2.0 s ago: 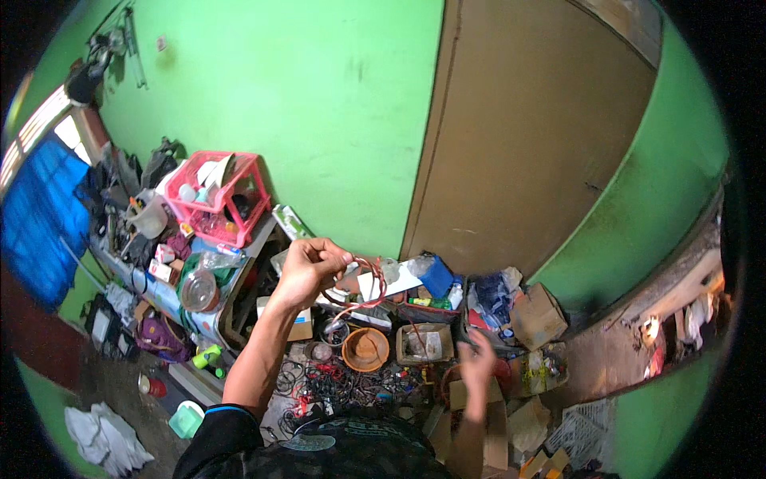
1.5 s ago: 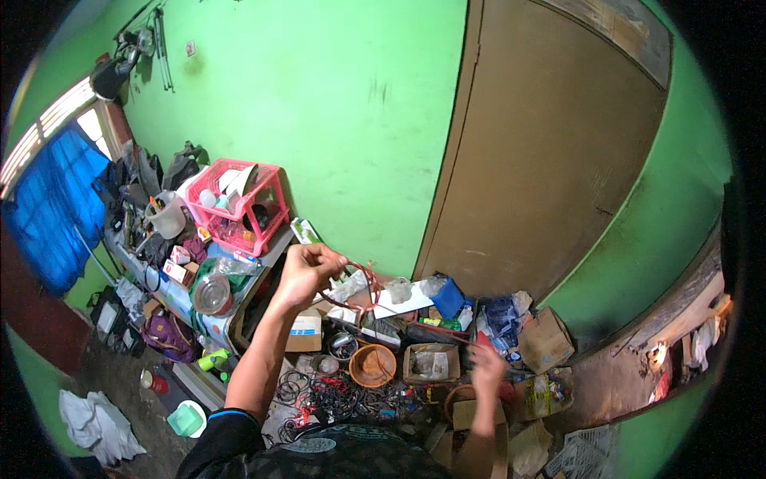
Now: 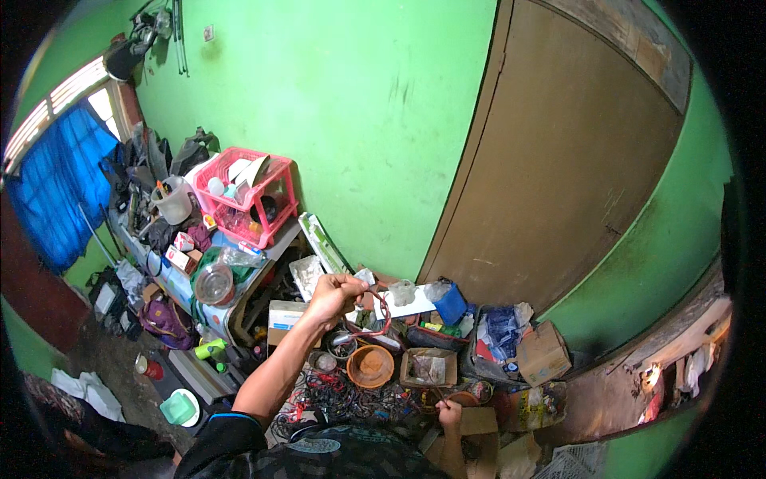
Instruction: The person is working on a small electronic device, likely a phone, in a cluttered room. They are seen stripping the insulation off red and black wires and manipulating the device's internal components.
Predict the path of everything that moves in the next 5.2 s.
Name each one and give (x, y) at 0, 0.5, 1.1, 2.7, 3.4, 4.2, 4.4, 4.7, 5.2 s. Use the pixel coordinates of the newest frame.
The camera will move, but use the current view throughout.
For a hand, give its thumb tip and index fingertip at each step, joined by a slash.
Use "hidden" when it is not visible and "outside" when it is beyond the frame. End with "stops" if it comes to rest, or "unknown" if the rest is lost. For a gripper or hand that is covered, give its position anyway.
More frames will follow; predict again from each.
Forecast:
red and black wire coil: (369, 314) (393, 335) (383, 341) (398, 345) (388, 346) (385, 345) (358, 336) (374, 340) (355, 324)
left hand: (362, 283)/(363, 286) (382, 307)/(384, 309) (392, 340)/(389, 330) (386, 335)/(387, 345) (377, 338)/(378, 334) (362, 330)/(367, 328) (337, 318)/(342, 321) (355, 315)/(360, 319) (328, 300)/(335, 303)
right hand: (442, 400)/(441, 402) (412, 353)/(409, 339) (409, 338)/(408, 338) (474, 328)/(498, 314) (522, 319)/(525, 322) (437, 357)/(441, 347) (510, 342)/(504, 343) (478, 350)/(497, 334) (460, 353)/(455, 348)

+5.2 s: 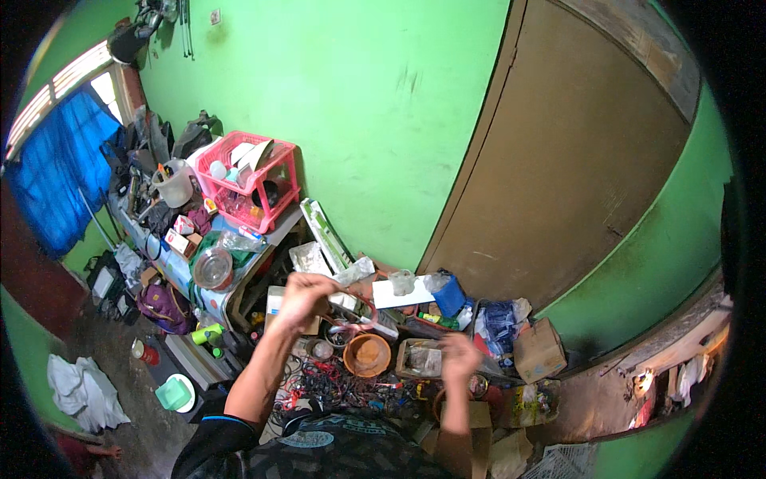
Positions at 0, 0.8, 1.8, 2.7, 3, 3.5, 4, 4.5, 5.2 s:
red and black wire coil: (353, 311) (373, 313) (363, 294) (354, 284) (325, 269) (384, 317) (370, 328) (384, 337) (389, 343)
left hand: (327, 287)/(334, 290) (361, 286)/(366, 290) (347, 268)/(354, 270) (321, 258)/(324, 262) (302, 245)/(308, 247) (366, 290)/(371, 295) (356, 311)/(364, 309) (379, 323)/(380, 323) (384, 338)/(386, 332)
right hand: (458, 343)/(453, 339) (419, 346)/(414, 340) (510, 396)/(513, 388) (506, 404)/(505, 398) (480, 413)/(483, 412) (380, 347)/(373, 347) (414, 384)/(417, 376) (403, 337)/(403, 327) (392, 348)/(406, 342)

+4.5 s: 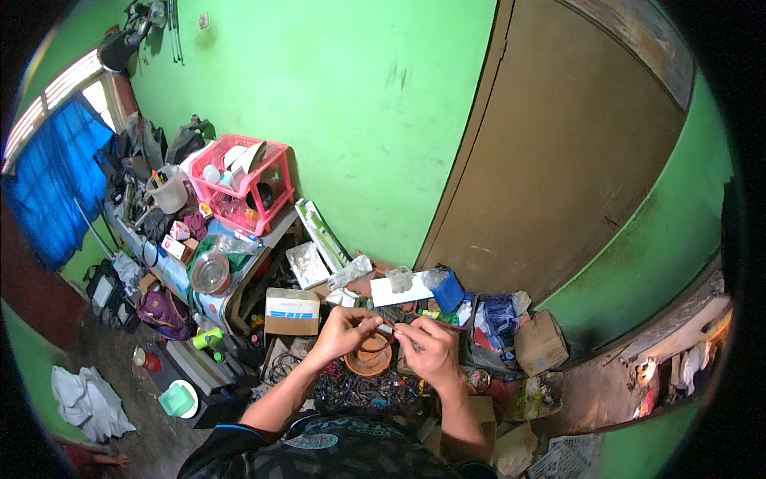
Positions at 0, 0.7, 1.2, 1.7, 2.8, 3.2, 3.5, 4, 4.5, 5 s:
red and black wire coil: (383, 336) (388, 342) (395, 346) (392, 361) (282, 306) (382, 323) (396, 326) (405, 325) (322, 289) (385, 315)
left hand: (378, 323)/(379, 323) (383, 337)/(385, 332) (390, 347)/(391, 335) (390, 358)/(392, 351) (271, 292)/(271, 293) (366, 306)/(365, 306) (384, 311)/(382, 313) (390, 313)/(391, 315) (304, 266)/(304, 272) (380, 297)/(376, 302)
right hand: (402, 336)/(402, 326) (391, 348)/(406, 341) (401, 339)/(397, 327) (412, 352)/(402, 357) (560, 331)/(574, 328) (415, 348)/(418, 338) (377, 348)/(380, 334) (379, 343)/(377, 334) (492, 395)/(496, 391) (382, 335)/(385, 325)

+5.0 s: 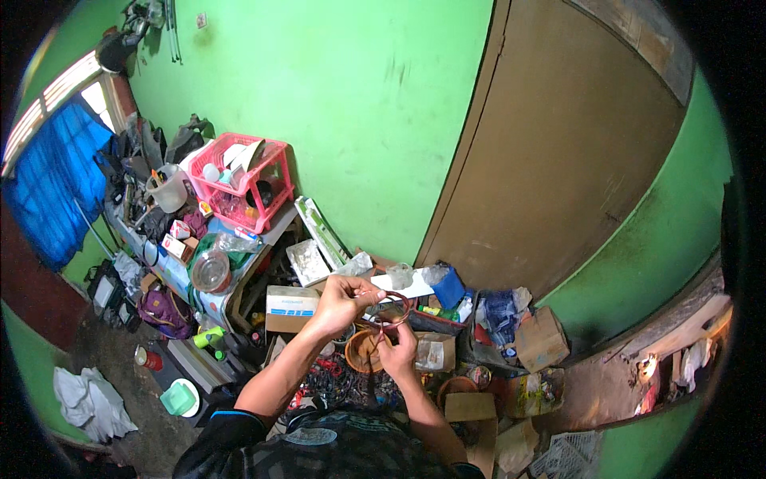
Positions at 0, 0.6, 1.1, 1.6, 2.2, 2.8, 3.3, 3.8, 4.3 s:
red and black wire coil: (387, 311) (319, 269) (379, 308) (378, 303) (341, 279) (390, 311) (363, 287) (362, 293) (374, 300)
left hand: (381, 293)/(378, 298) (299, 247)/(300, 255) (372, 285)/(370, 292) (367, 280)/(365, 285) (327, 255)/(326, 266) (376, 289)/(376, 299) (347, 265)/(347, 277) (353, 268)/(352, 279) (358, 276)/(360, 289)
right hand: (384, 331)/(387, 322) (444, 417)/(445, 414) (380, 331)/(383, 316) (419, 342)/(421, 337) (475, 377)/(477, 372) (383, 336)/(389, 324) (420, 349)/(422, 348) (413, 369)/(419, 355) (379, 344)/(394, 329)

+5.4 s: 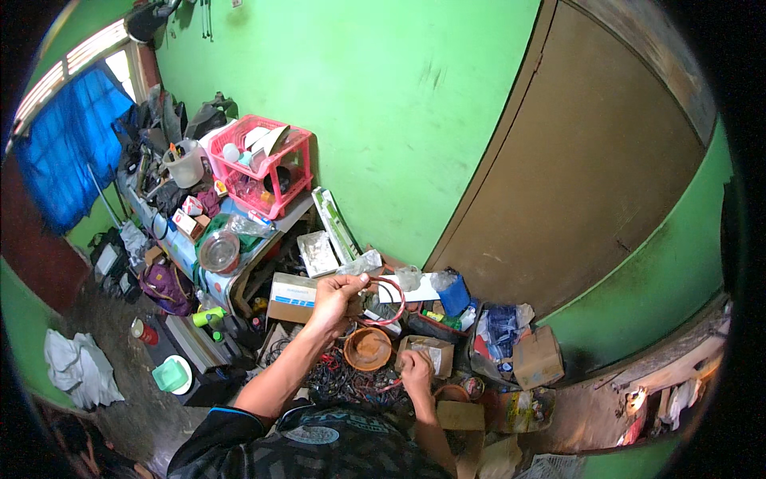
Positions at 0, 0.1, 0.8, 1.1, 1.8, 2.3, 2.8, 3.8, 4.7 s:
red and black wire coil: (383, 302) (382, 302) (399, 359) (397, 340) (402, 339) (409, 348) (404, 351) (386, 314) (381, 309)
left hand: (367, 277)/(368, 290) (366, 277)/(367, 290) (400, 344)/(393, 348) (393, 320)/(391, 324) (397, 326)/(399, 333) (408, 342)/(404, 345) (389, 344)/(385, 347) (377, 294)/(373, 300) (375, 284)/(375, 292)
right hand: (405, 359)/(405, 356) (406, 365)/(406, 361) (426, 315)/(428, 315) (427, 343)/(425, 342) (408, 339)/(419, 339) (413, 329)/(410, 325) (482, 316)/(507, 312) (405, 342)/(412, 333) (393, 339)/(397, 325)

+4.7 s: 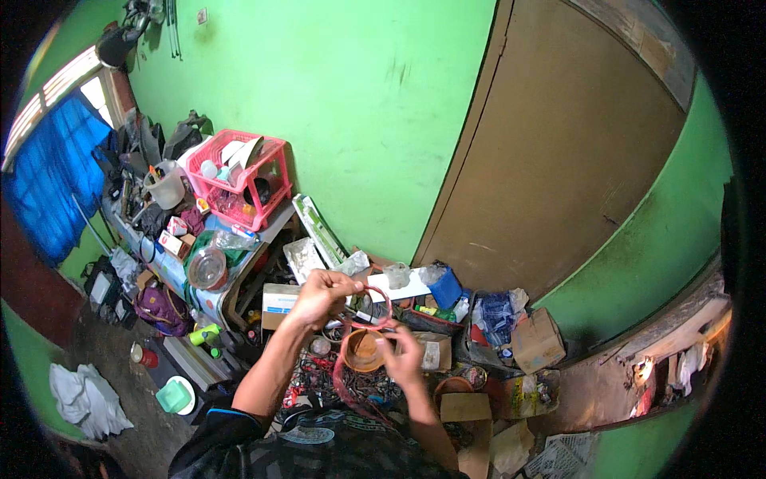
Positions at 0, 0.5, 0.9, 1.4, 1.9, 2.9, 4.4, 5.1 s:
red and black wire coil: (369, 309) (381, 311) (323, 276) (390, 316) (323, 280) (330, 280) (388, 348) (382, 350)
left hand: (359, 285)/(359, 292) (368, 289)/(367, 298) (303, 253)/(306, 262) (380, 292)/(379, 302) (308, 258)/(309, 269) (314, 258)/(315, 269) (382, 327)/(379, 337) (377, 339)/(379, 337)
right hand: (384, 338)/(387, 324) (377, 336)/(379, 333) (486, 398)/(485, 397) (377, 338)/(380, 326) (460, 407)/(464, 402) (442, 397)/(439, 400) (406, 321)/(406, 323) (418, 322)/(417, 318)

